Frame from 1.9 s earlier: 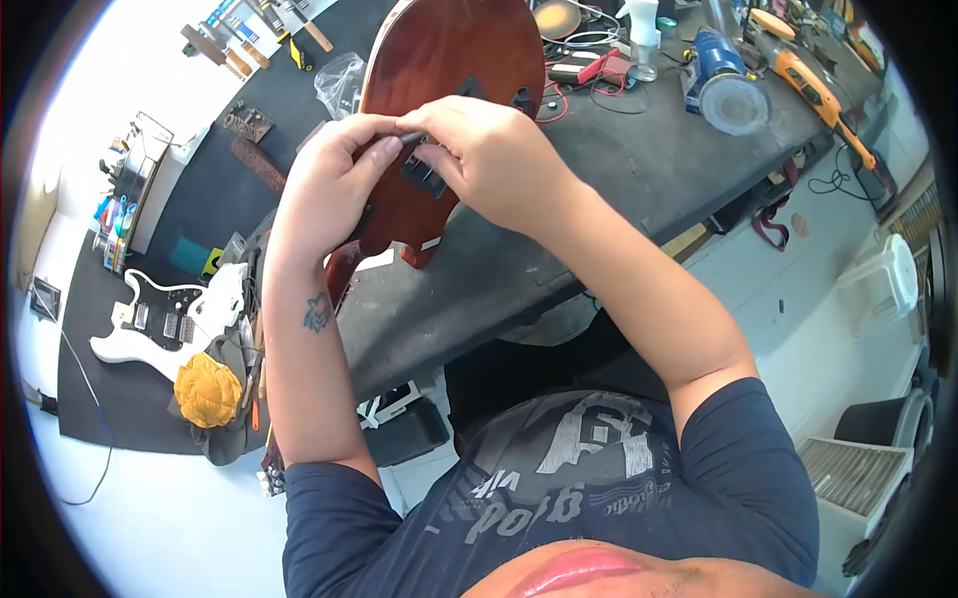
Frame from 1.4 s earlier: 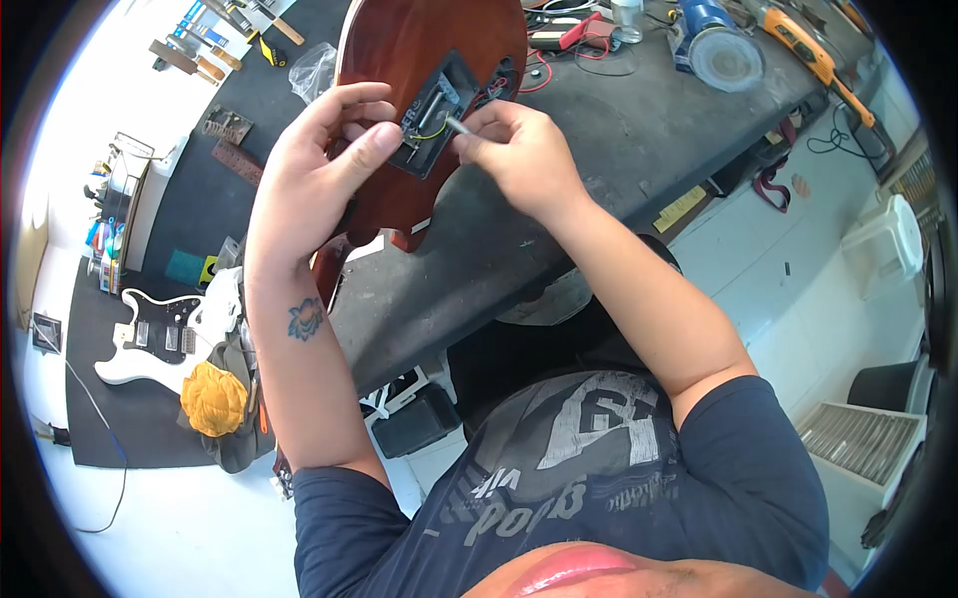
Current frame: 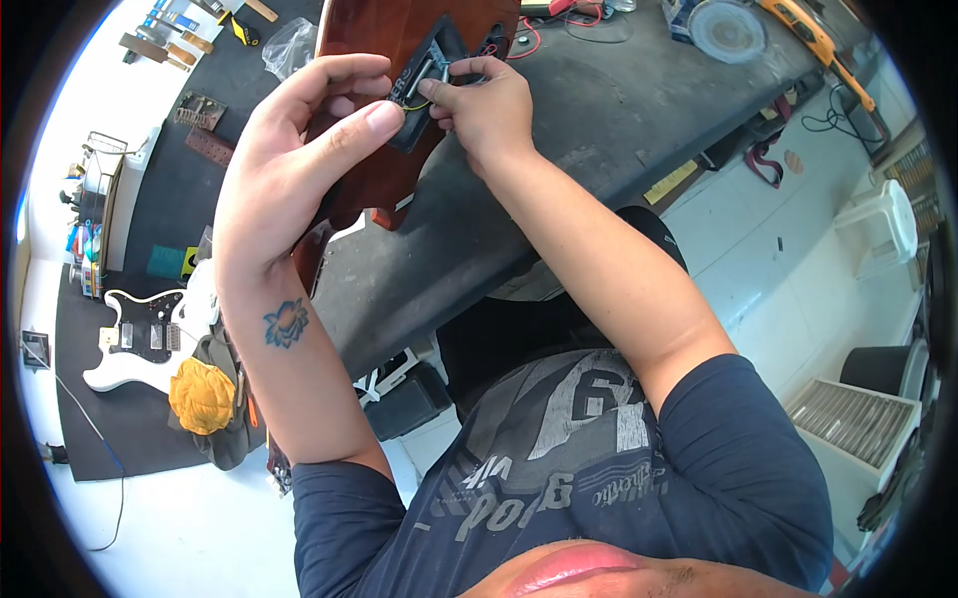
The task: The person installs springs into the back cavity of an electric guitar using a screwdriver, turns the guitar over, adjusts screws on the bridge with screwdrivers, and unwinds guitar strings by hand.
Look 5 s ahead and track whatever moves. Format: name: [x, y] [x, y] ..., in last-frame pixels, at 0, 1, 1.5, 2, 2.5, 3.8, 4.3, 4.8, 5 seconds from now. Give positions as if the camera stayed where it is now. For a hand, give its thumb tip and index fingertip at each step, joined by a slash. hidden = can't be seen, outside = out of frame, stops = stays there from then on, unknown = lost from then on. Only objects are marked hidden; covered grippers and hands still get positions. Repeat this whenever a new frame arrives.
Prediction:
amber and brown electric guitar: [392, 97] [393, 95] [390, 82] [381, 90] [371, 103] [383, 82] [377, 73] stops
metal tremolo spring: [436, 84] [432, 87] [433, 84] [421, 87] [418, 85] [414, 77] [410, 74] [401, 76] [401, 77]
left hand: [386, 112]/[388, 69] [393, 115]/[392, 69] [363, 90]/[365, 62] [343, 89]/[325, 45] [343, 91]/[322, 44] [387, 102]/[304, 22] [383, 101]/[298, 26] [375, 99]/[290, 29] [374, 97]/[293, 29]
right hand: [420, 85]/[447, 77] [415, 87]/[445, 75] [420, 93]/[444, 74] [411, 97]/[436, 73] [414, 92]/[431, 79] [434, 94]/[427, 75] [416, 98]/[409, 80] [411, 106]/[402, 85] [410, 107]/[404, 85]

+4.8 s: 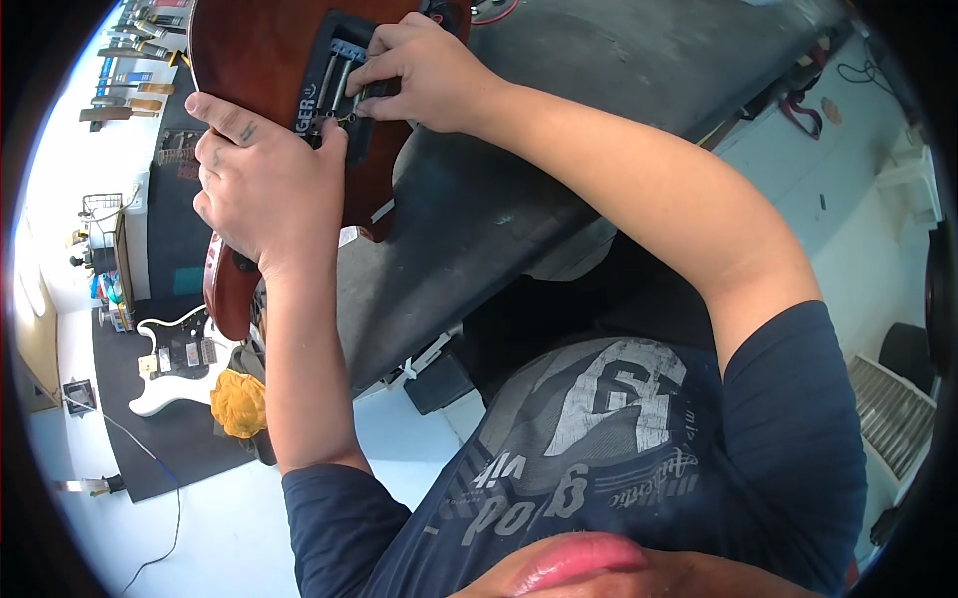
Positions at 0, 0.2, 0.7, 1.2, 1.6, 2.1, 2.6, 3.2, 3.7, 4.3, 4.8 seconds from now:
amber and brown electric guitar: [299, 102] [299, 101] [300, 100] [299, 102] [321, 100] [317, 161] [311, 204] [388, 236] [456, 223] [457, 207] [453, 214]
metal tremolo spring: [343, 85] [344, 86] [342, 87] [362, 88] hidden hidden hidden hidden hidden hidden hidden
left hand: [317, 123]/[187, 100] [314, 122]/[188, 100] [317, 123]/[190, 98] [322, 124]/[184, 93] [335, 148]/[209, 99] [326, 390]/[306, 371] [300, 333]/[305, 294] [323, 363]/[338, 292] [355, 361]/[365, 298] [367, 349]/[370, 309] [387, 355]/[398, 316]
right hand: [366, 113]/[351, 91] [366, 113]/[353, 90] [362, 107]/[354, 87] [383, 53]/[387, 36] unknown

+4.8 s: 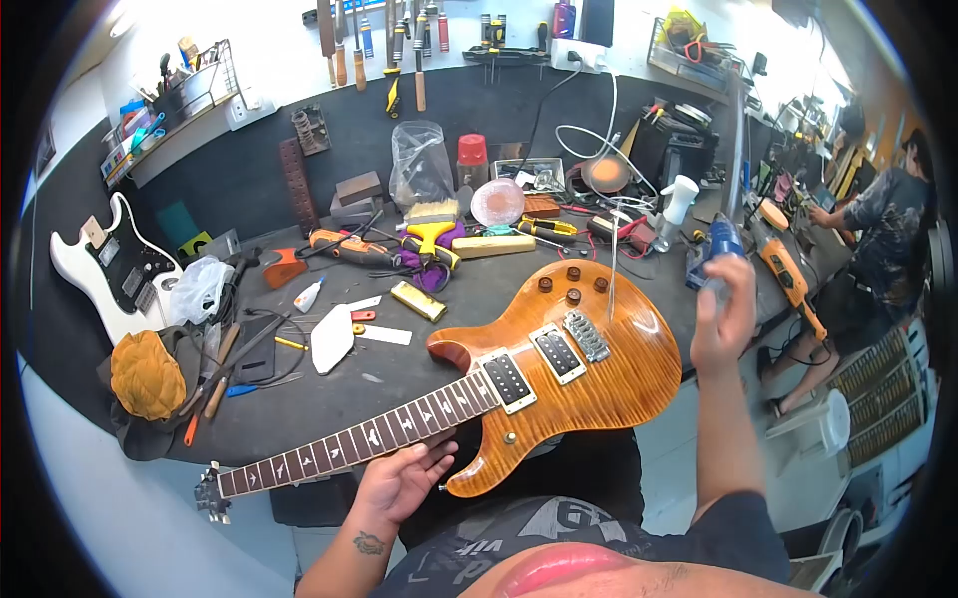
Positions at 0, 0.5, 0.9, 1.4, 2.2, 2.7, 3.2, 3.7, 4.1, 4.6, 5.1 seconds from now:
amber and brown electric guitar: [536, 374] [534, 375] [535, 369] [512, 371] [478, 369] [481, 374] [476, 375] [560, 369] [566, 356] [488, 294] [488, 282]
long black and yellow screwdriver: hidden hidden hidden hidden hidden [764, 269] [774, 282] [792, 351] [825, 344] [718, 315] [595, 265]
left hand: [421, 447]/[434, 423] [428, 457]/[436, 426] [432, 456]/[438, 423] [418, 460]/[426, 421] [408, 455]/[412, 414] [411, 455]/[414, 423] [399, 454]/[408, 431] [512, 489]/[533, 436] [485, 473]/[517, 407] [388, 351]/[388, 308] [461, 315]/[406, 262]
right hand: [704, 292]/[710, 271] [587, 308]/[598, 309] [718, 312]/[711, 326] [761, 270]/[760, 268] [744, 261]/[746, 270] [749, 268]/[765, 264] [784, 289]/[781, 299] [792, 372]/[791, 368] [821, 375]/[823, 364] [742, 326]/[746, 295] [623, 276]/[624, 245]

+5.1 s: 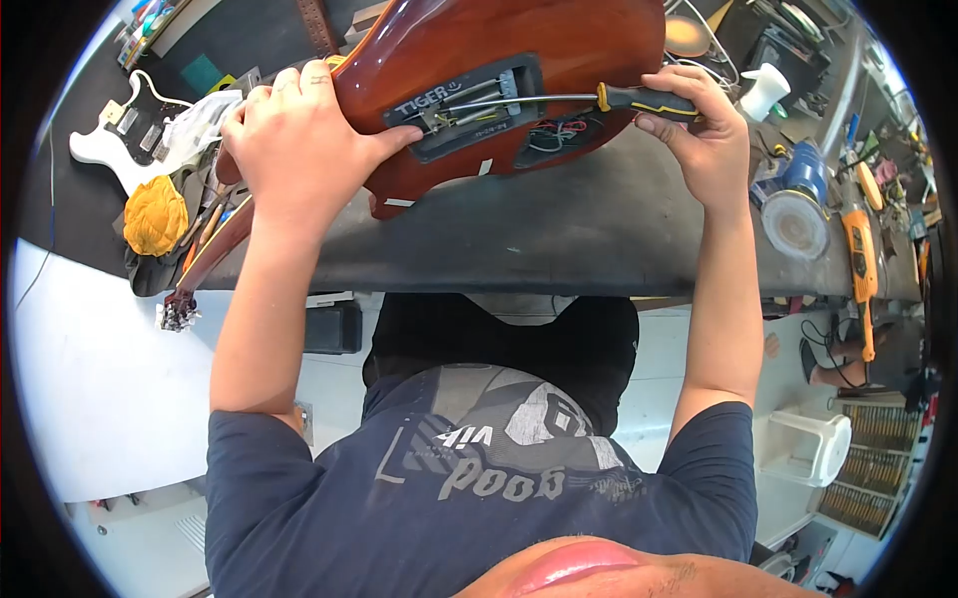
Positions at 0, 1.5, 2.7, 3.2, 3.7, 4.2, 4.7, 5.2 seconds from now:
long black and yellow screwdriver: [599, 97] [585, 81] [584, 88] [584, 91] [584, 89] [584, 90] [582, 87] [607, 94]
right hand: [640, 124]/[646, 81] [663, 77]/[651, 75] [669, 70]/[667, 97] [683, 80]/[662, 82] [683, 72]/[661, 84] [670, 77]/[657, 83] [669, 76]/[649, 71] [688, 91]/[668, 62]

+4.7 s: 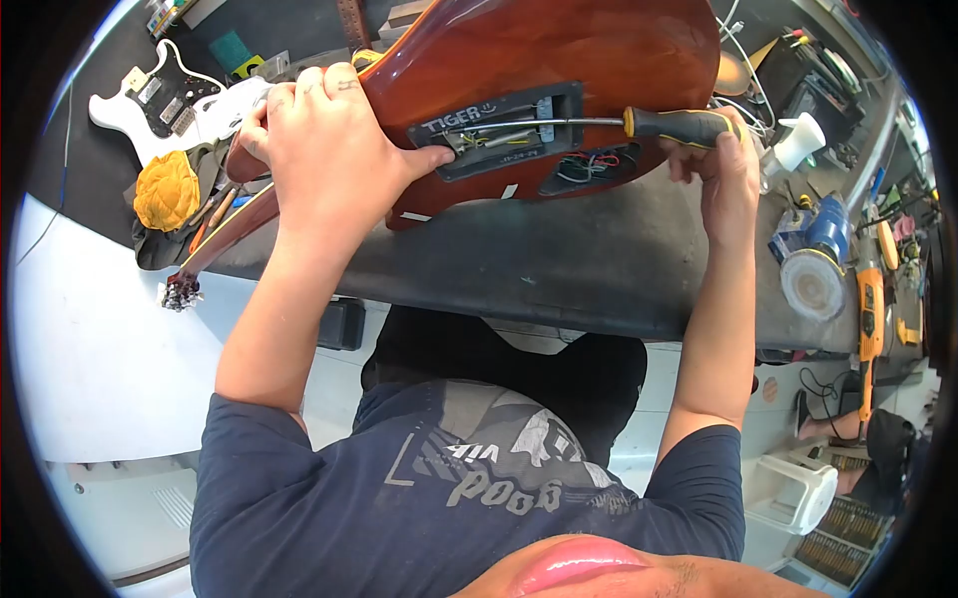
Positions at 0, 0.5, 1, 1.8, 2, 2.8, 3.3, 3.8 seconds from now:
long black and yellow screwdriver: [623, 123] [648, 134] [624, 134] [627, 138] stops
right hand: [716, 124]/[694, 114] [732, 143]/[714, 107] [705, 137]/[690, 109] [705, 163]/[699, 131] [692, 164]/[694, 139] [717, 133]/[699, 142] stops

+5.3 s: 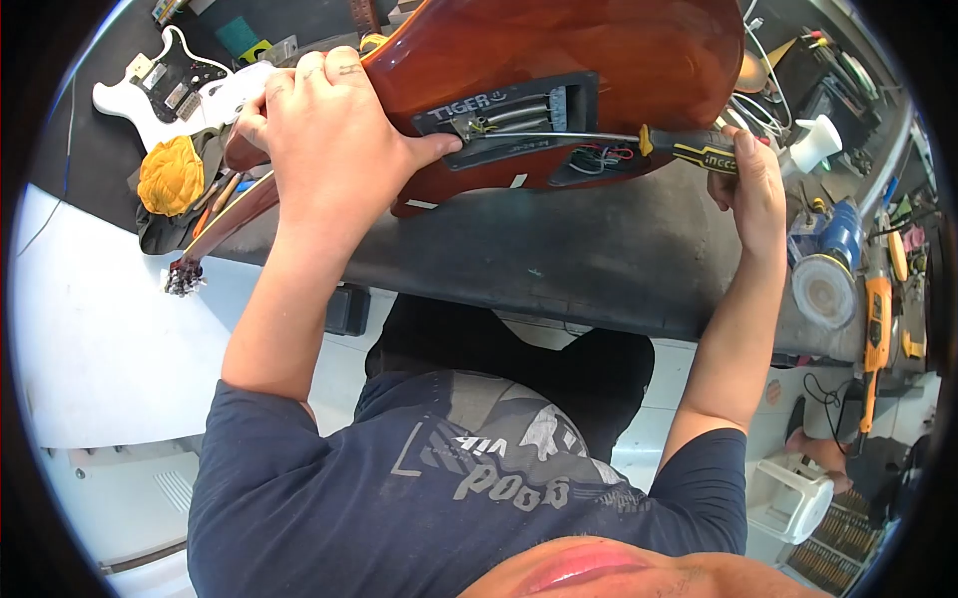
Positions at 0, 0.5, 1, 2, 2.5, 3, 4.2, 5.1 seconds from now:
amber and brown electric guitar: [457, 94] [458, 94] [458, 96] [444, 105] [446, 102] [449, 98] [480, 88] [434, 139]
long black and yellow screwdriver: [639, 139] [637, 135] [637, 131] [642, 131] [639, 133] [639, 133] [755, 267] [727, 145]
left hand: [422, 132]/[351, 59] [423, 132]/[355, 59] [415, 139]/[353, 58] [425, 146]/[347, 52] [415, 140]/[343, 55] [414, 142]/[349, 59] [411, 151]/[346, 60] [395, 185]/[339, 95]
right hand: [736, 136]/[714, 151] [745, 121]/[712, 140] [736, 132]/[713, 129] [723, 128]/[709, 130] [727, 120]/[706, 129] [716, 128]/[703, 133] [803, 318]/[808, 291] [729, 75]/[796, 43]

